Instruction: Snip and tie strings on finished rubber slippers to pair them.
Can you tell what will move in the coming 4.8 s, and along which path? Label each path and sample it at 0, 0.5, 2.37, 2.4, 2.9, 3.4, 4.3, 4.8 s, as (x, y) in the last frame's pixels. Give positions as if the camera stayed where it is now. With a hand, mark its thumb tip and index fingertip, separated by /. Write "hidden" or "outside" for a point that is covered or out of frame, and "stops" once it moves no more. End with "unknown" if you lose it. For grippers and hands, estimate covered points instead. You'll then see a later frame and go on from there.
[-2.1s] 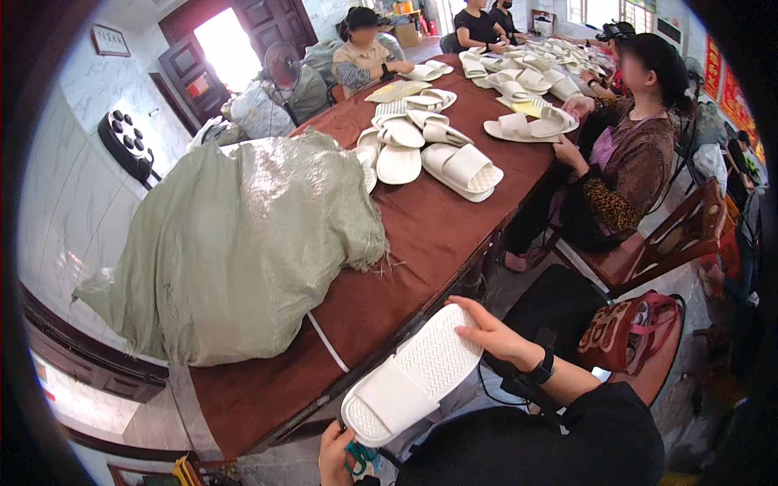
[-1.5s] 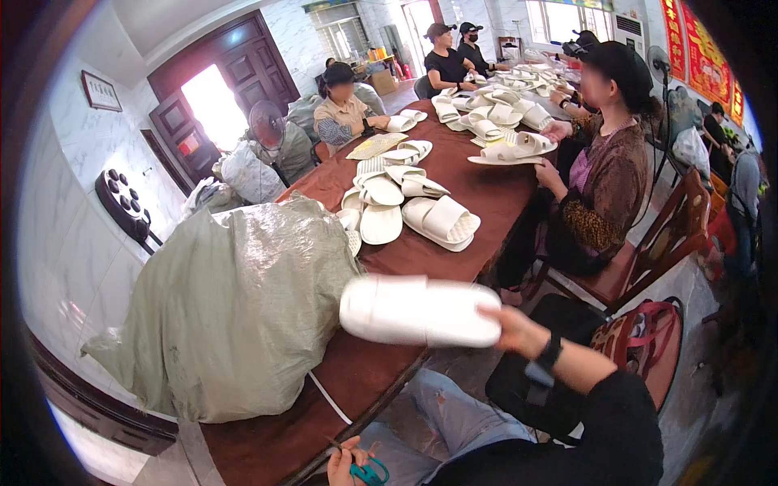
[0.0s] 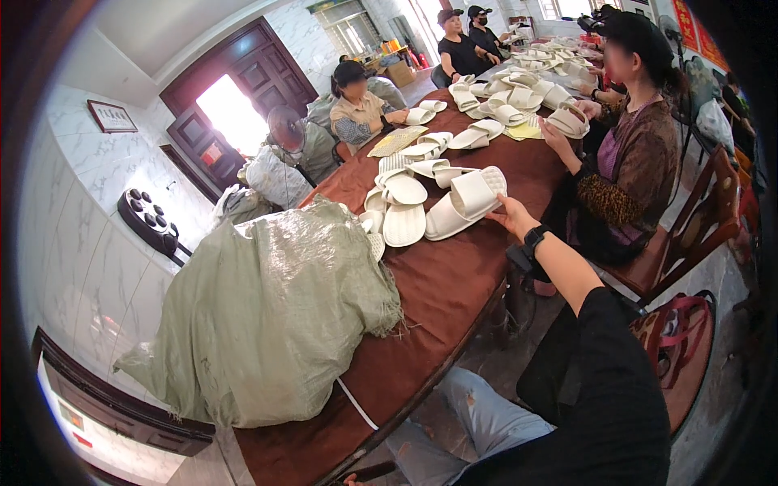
nested pair of white slippers: (466, 203) (452, 147) hidden hidden hidden hidden hidden hidden
left hand: (350, 483)/outside (351, 483)/outside outside outside outside outside (387, 398)/(390, 399) (379, 411)/(383, 411)
right hand: (498, 192)/(492, 196) (451, 160)/(452, 164) (443, 322)/(433, 331) (456, 337)/(444, 347) (546, 414)/(542, 413) (568, 434)/(556, 434) (511, 353)/(525, 356) (502, 348)/(518, 357)

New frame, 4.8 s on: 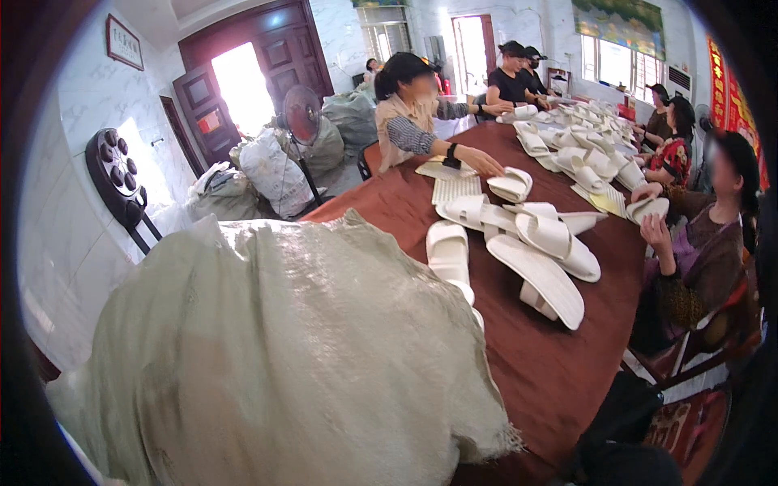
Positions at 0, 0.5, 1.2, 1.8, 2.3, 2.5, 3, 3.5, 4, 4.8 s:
white rubber slipper: (537, 281) (537, 281) (562, 239) (559, 366) stops
white slipper with quilted insole: (447, 249) (447, 249) (447, 249) (447, 249) (445, 244) (433, 243) (491, 171) (574, 391) (613, 421) (637, 441)
white slipper with quilted insole: (461, 295) (461, 295) (461, 295) (461, 295) (436, 292) (432, 293) (487, 247) outside outside outside
right hand: (534, 429)/(546, 437) (600, 425)/(591, 430) (566, 241)/(570, 232) (568, 312)/(578, 321) (444, 267)/(441, 270) (428, 253)/(430, 268) (495, 212)/(488, 219) (562, 477)/(545, 447) (619, 439)/(576, 428) (703, 354)/(701, 358)

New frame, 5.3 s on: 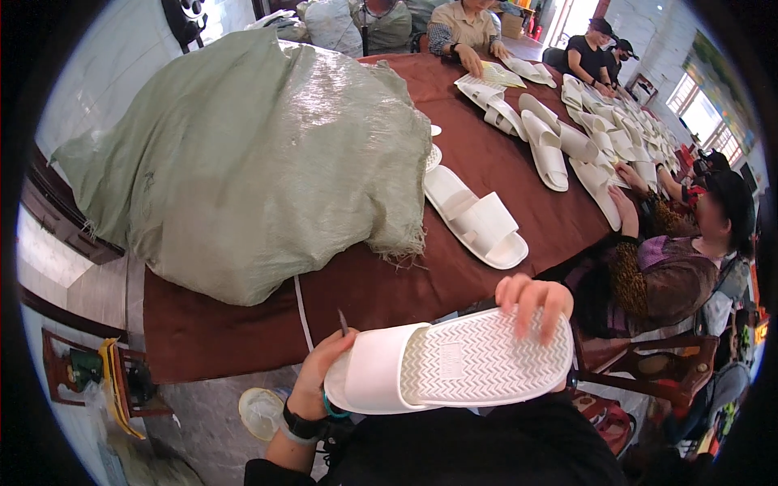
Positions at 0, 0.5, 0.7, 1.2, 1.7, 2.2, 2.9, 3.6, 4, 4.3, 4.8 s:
teal-handled scissors: (333, 389) (303, 331) (301, 330) (319, 359) (300, 380) (281, 365) (204, 354) (210, 337) (225, 397) (264, 380) (351, 371)
green woven sack: (249, 164) (249, 164) (249, 164) (249, 164) (249, 164) (239, 151) (208, 140) (207, 158) (199, 165) stops
white slipper with quilted insole: (474, 358) (443, 334) (441, 338) (504, 226) hidden hidden hidden hidden hidden hidden hidden
white slipper with quilted insole: (383, 369) (370, 358) (364, 361) (450, 195) hidden hidden hidden hidden hidden hidden hidden
white slipper with notched strap: hidden hidden hidden hidden hidden hidden (424, 134) (396, 131) (390, 104) (460, 113) (415, 239)
white slipper with notched strap: hidden hidden hidden hidden hidden hidden (414, 147) (397, 145) (392, 118) (455, 172) (437, 299)
left hand: (352, 340)/(364, 345) (311, 333)/(332, 340) (305, 334)/(326, 342) (300, 329)/(320, 322) (284, 350)/(294, 349) (264, 330)/(258, 317) (209, 328)/(193, 314) (217, 328)/(207, 309) (200, 370)/(191, 358) (242, 350)/(229, 333) (360, 347)/(368, 325)
right hand: (557, 353)/(555, 342) (486, 312)/(486, 268) (474, 321)/(475, 276) (529, 246)/(515, 233) (517, 132)/(504, 131) (346, 212)/(338, 171) (209, 338)/(180, 319) (420, 159)/(412, 121) (429, 132)/(426, 111) (482, 163)/(477, 138) (451, 263)/(441, 253)

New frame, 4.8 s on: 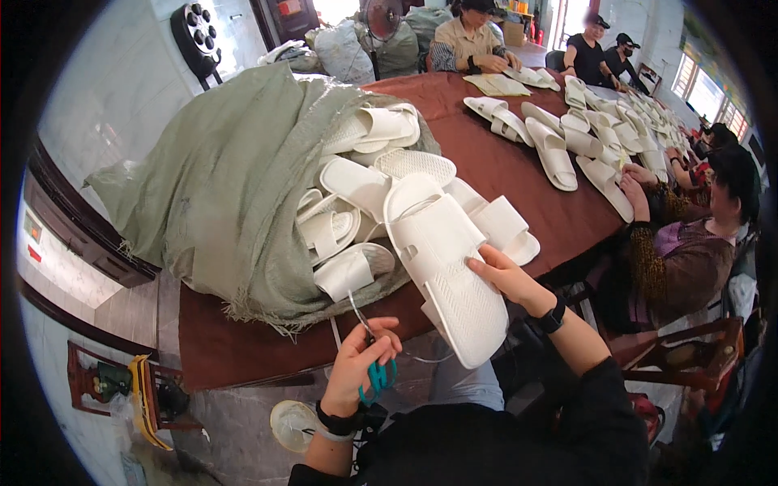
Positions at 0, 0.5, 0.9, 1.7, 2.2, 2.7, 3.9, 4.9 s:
teal-handled scissors: (378, 364) (379, 348) (368, 376) (411, 361) (443, 357) (420, 365) (418, 374) (524, 339)
white slipper with notched strap: (435, 243) (443, 312) (417, 342) (436, 274) (474, 286) (435, 294) (492, 271) (492, 271)
white slipper with notched strap: (458, 298) (483, 355) (482, 367) (525, 302) (546, 238) (501, 307) (453, 224) (453, 224)
thin white string: (423, 358) (426, 379) (435, 364) (450, 333) (431, 340) (410, 347) (435, 307) (523, 227)
left hand: (387, 342)/(394, 322) (371, 306)/(377, 288) (365, 321)/(365, 316) (394, 323)/(385, 311) (442, 321)/(436, 310) (415, 324)/(409, 312) (437, 335)/(442, 337) (522, 308)/(531, 271)
right hand: (469, 263)/(461, 256) (488, 331)/(474, 312) (500, 356)/(490, 335) (557, 273)/(537, 266) (584, 256)/(567, 239) (543, 301)/(521, 288) (474, 225)/(475, 189) (510, 348)/(536, 311)

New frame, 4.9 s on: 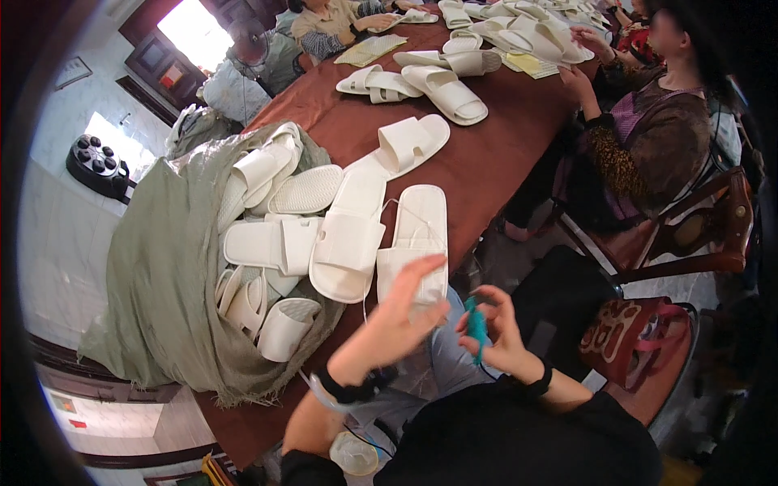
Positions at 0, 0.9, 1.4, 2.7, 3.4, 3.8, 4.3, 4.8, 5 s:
teal-handled scissors: (475, 328) (479, 313) (405, 271) (496, 221) (506, 220) (498, 233) (460, 266) (345, 357) (360, 359)
thin white string: (407, 216) (351, 200) (328, 234) outside hidden hidden hidden hidden hidden
left hand: (445, 308)/(441, 260) (325, 159)/(324, 148) (295, 211)/(296, 202) outside outside (343, 482)/(342, 483) (331, 481)/(325, 481) (276, 439)/(263, 433) (306, 409)/(280, 394)
right hand: (462, 344)/(478, 291) (469, 333)/(467, 296) (400, 288)/(414, 252) (473, 223)/(467, 190) (481, 223)/(474, 187) (466, 234)/(461, 193) (432, 277)/(423, 245) (359, 367)/(329, 355) (360, 355)/(334, 345)

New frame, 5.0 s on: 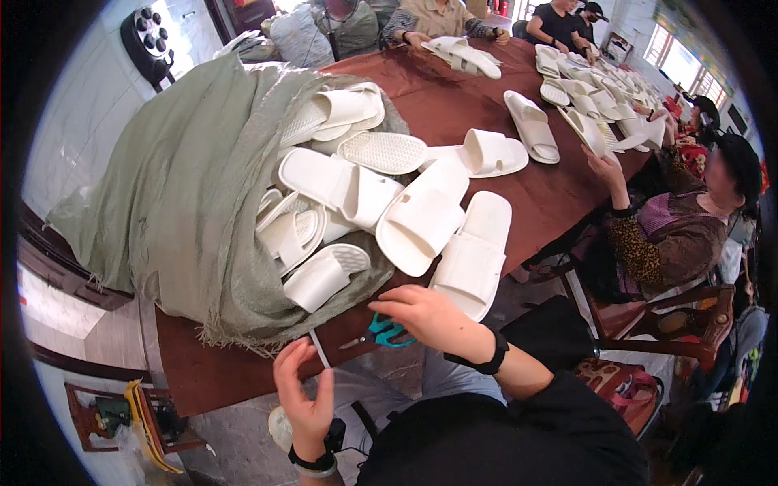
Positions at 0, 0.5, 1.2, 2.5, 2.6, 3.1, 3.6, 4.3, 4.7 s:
white slipper with notched strap: (472, 258) (468, 258) (524, 234) (481, 295) (497, 316) (494, 326) (567, 100) (570, 107) (570, 107)
white slipper with notched strap: (423, 215) (426, 214) (390, 232) (422, 324) (438, 335) (435, 337) (554, 85) (565, 100) (565, 100)
white slipper with notched strap: (340, 187) (340, 187) (340, 187) (340, 187) (340, 187) (340, 187) (340, 187) (352, 197) (371, 215)
left hand: (322, 370)/(301, 345) (405, 268)/(404, 259) (290, 310)/(304, 293) (346, 359)/(362, 341) (357, 366)/(375, 348) (342, 353)/(360, 343) (335, 351)/(355, 331) (344, 359)/(347, 336) (376, 331)/(363, 299)
right hand: (397, 326)/(377, 308) (471, 318)/(475, 327) (520, 308)/(537, 288) (570, 274)/(571, 245) (531, 279)/(526, 255) (529, 317)/(521, 283) (590, 138)/(583, 131) (402, 214)/(398, 212) (436, 246)/(420, 249)

